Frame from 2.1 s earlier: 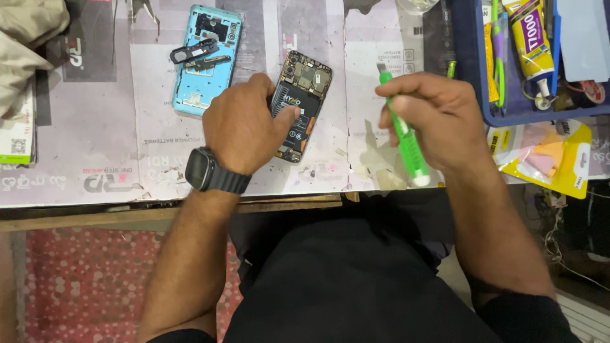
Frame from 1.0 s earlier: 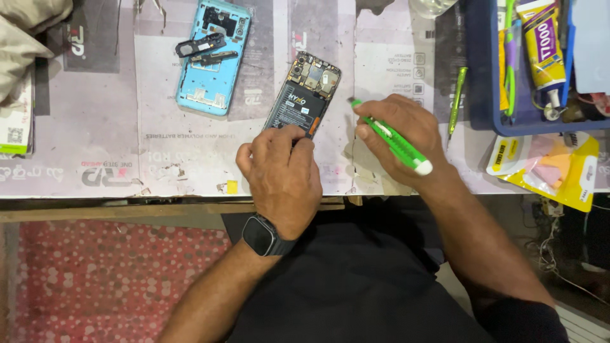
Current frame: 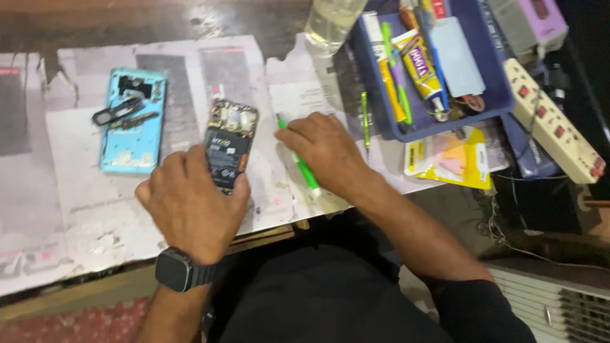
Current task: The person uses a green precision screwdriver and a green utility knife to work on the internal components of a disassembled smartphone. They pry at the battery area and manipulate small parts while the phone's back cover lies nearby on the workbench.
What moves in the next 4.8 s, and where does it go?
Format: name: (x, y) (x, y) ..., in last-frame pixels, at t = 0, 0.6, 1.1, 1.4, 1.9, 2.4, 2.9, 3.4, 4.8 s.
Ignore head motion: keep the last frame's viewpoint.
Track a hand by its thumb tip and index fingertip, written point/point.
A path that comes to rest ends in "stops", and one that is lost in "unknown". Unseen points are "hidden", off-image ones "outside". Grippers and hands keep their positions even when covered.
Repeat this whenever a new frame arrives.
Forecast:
black and yellow Maxo Bond tube: (391, 88) (391, 88) (391, 88) (391, 76) (423, 54) (427, 67) hidden hidden hidden
right hand: (294, 150)/(278, 133) (293, 149)/(289, 138) (398, 84)/(400, 67) (393, 95)/(403, 62) (421, 76)/(440, 35) (428, 82)/(447, 21) (405, 92)/(394, 91) (400, 111)/(381, 100) (380, 96)/(377, 74)

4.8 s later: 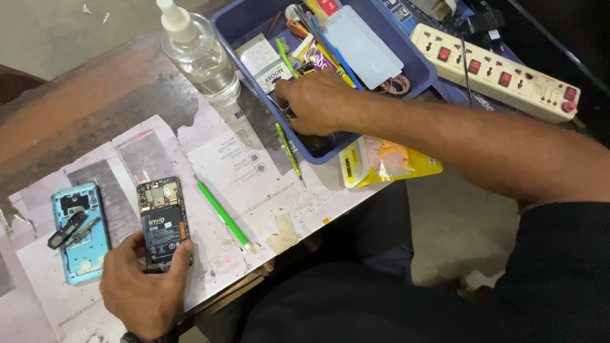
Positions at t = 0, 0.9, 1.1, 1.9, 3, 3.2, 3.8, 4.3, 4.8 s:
pale blue translucent plastic sheet: (363, 46) (363, 46) (363, 46) (363, 46) (341, 53) (342, 46) outside (350, 15) (350, 15)
screwdriver with translucent yellow handle: hidden (311, 108) (301, 121) (291, 128) stops
right hand: (294, 122)/(285, 102) (298, 95)/(291, 75) (294, 98)/(291, 84) (309, 100)/(311, 82) (352, 73)/(364, 35) (352, 58)/(357, 19) (362, 13)/outside (340, 75)/(333, 63) (376, 104)/(354, 87)

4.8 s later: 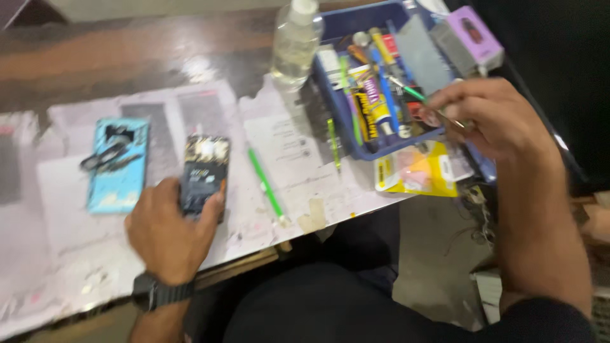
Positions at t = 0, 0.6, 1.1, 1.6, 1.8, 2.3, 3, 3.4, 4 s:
opened smartphone with black battery: (205, 176) (208, 166) (214, 166) (214, 174) (217, 173) (204, 177) (212, 177) (214, 180) (209, 176)
green precision screwdriver: (424, 100) (271, 158) (297, 139) (278, 170) (295, 173) (297, 175) (304, 174) (388, 152) (370, 102)
left hand: (221, 197)/(182, 187) (228, 188)/(178, 166) (223, 177)/(185, 166) (208, 175)/(200, 167) (207, 181)/(208, 165) (178, 178)/(207, 148) (206, 180)/(214, 155) (212, 184)/(219, 156) (206, 180)/(212, 151)
right hand: (452, 122)/(437, 104) (273, 155)/(262, 148) (290, 130)/(288, 129) (272, 178)/(278, 160) (287, 179)/(292, 164) (293, 184)/(297, 166) (297, 174)/(303, 157) (385, 156)/(394, 139) (371, 110)/(373, 95)

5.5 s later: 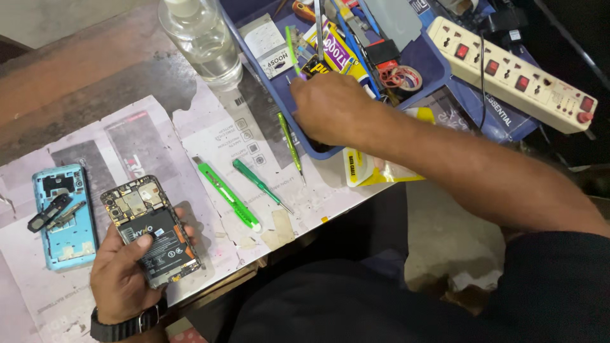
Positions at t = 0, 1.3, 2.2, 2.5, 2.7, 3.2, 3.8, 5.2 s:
opened smartphone with black battery: (152, 232) (157, 229) (160, 232) (164, 237) (161, 240) (159, 244) (158, 245) (141, 248)
black and yellow Maxo Bond tube: (319, 71) hidden (320, 66) (318, 80) (317, 77) hidden hidden (299, 112)
metal scissors: (319, 48) (326, 42) (318, 41) (312, 46) (304, 41) (297, 56) (305, 50) (197, 113)
left hand: (146, 240)/(151, 203) (152, 239)/(159, 202) (157, 240)/(160, 201) (161, 243)/(162, 206) (159, 248)/(162, 211) (159, 250)/(161, 216) (158, 251)/(160, 215) (120, 245)/(147, 221)
right hand: (303, 108)/(309, 94) (320, 105)/(315, 97) (323, 112)/(326, 102) (313, 113)/(312, 108) (314, 114)/(311, 109) (306, 120)/(297, 102) (312, 118)/(306, 106) (198, 241)/(190, 228)

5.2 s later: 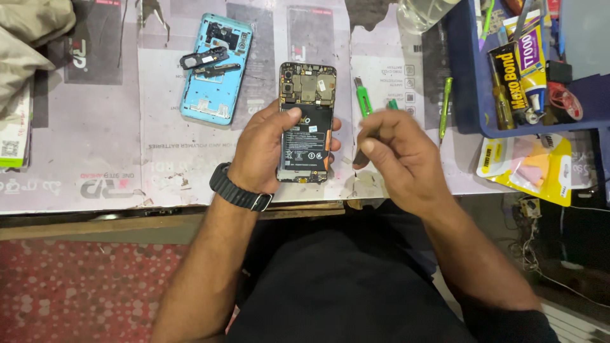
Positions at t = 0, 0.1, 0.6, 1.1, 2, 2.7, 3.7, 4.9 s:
opened smartphone with black battery: (306, 122) (306, 121) (304, 121) (305, 122) (304, 119) (303, 116) (295, 115) (289, 114)
thin dark metal pry tool: (363, 154) (366, 154) (367, 132) (373, 132) (358, 108) (355, 106) (314, 170) (303, 166)
left hand: (295, 108)/(322, 100) (294, 107)/(322, 99) (296, 110)/(318, 101) (293, 109)/(324, 106) (288, 103)/(325, 109) (290, 106)/(318, 100) (273, 99)/(302, 92) (266, 99)/(302, 96)
right hand: (367, 143)/(362, 128) (366, 149)/(359, 133) (367, 147)/(361, 134) (367, 138)/(360, 132) (348, 113)/(359, 97) (342, 108)/(356, 96) (314, 176)/(322, 174) (303, 170)/(308, 171)

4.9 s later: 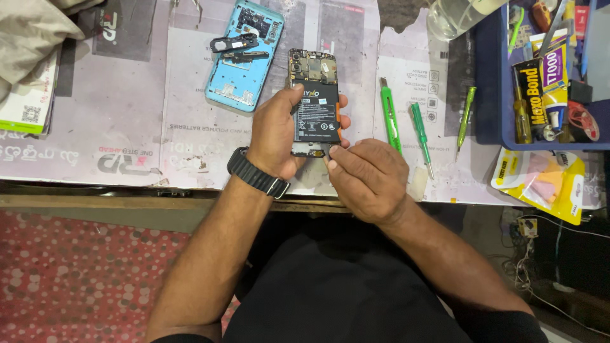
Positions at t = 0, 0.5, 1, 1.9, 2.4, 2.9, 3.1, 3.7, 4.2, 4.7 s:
opened smartphone with black battery: (315, 103) (312, 100) (309, 100) (317, 100) (316, 101) (325, 106) (331, 112) (337, 117) stops
thin dark metal pry tool: (329, 156) (327, 159) (349, 165) (377, 129) (365, 131) (367, 130) (372, 124) (386, 116) (382, 121) (375, 123)
left hand: (294, 86)/(330, 86) (305, 88)/(331, 95) (309, 91)/(334, 100) (325, 105)/(342, 72) (325, 106)/(341, 72) (325, 100)/(348, 86) (327, 102)/(356, 101) (345, 130)/(358, 118) (350, 140)/(356, 120) (346, 133)/(354, 117)
right hand: (328, 160)/(334, 161) (326, 164)/(332, 164) (343, 162)/(354, 159) (373, 128)/(383, 112) (365, 125)/(374, 116) (367, 121)/(376, 116) (372, 117)/(380, 111) (375, 113)/(384, 101) (362, 121)/(377, 103) (360, 128)/(372, 108)

